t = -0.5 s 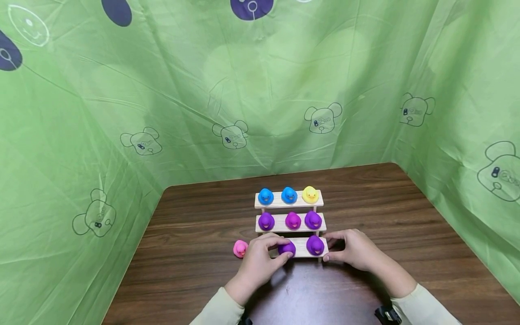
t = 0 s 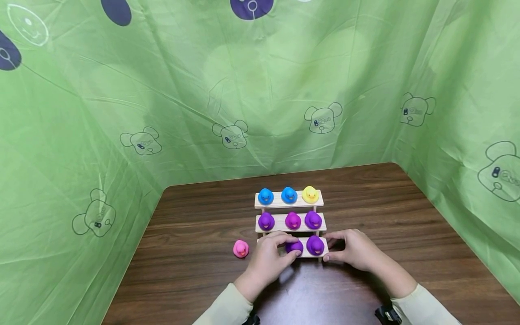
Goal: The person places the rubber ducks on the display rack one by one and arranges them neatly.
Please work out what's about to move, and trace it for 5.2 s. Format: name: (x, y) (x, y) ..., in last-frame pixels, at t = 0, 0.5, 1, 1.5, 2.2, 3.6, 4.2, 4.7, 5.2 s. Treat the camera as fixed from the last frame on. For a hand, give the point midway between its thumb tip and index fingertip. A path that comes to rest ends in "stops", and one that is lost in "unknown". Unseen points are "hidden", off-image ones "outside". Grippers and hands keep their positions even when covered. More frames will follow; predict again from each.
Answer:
left hand: (299, 249) (300, 248) (299, 247) (299, 247) (278, 245) (238, 251) stops

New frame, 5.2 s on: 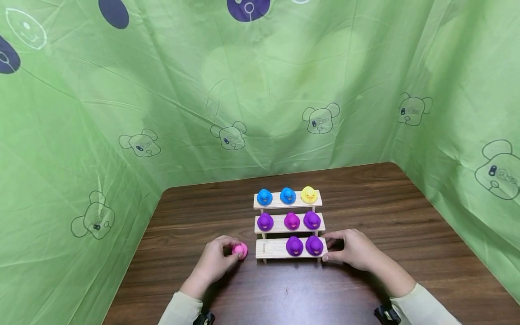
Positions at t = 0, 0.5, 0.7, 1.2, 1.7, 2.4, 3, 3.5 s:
pink rubber duck: (240, 251) (238, 249) (238, 248) (242, 248) (249, 248) (265, 248) stops
left hand: (239, 252) (237, 250) (237, 249) (241, 250) (248, 250) (265, 249) stops

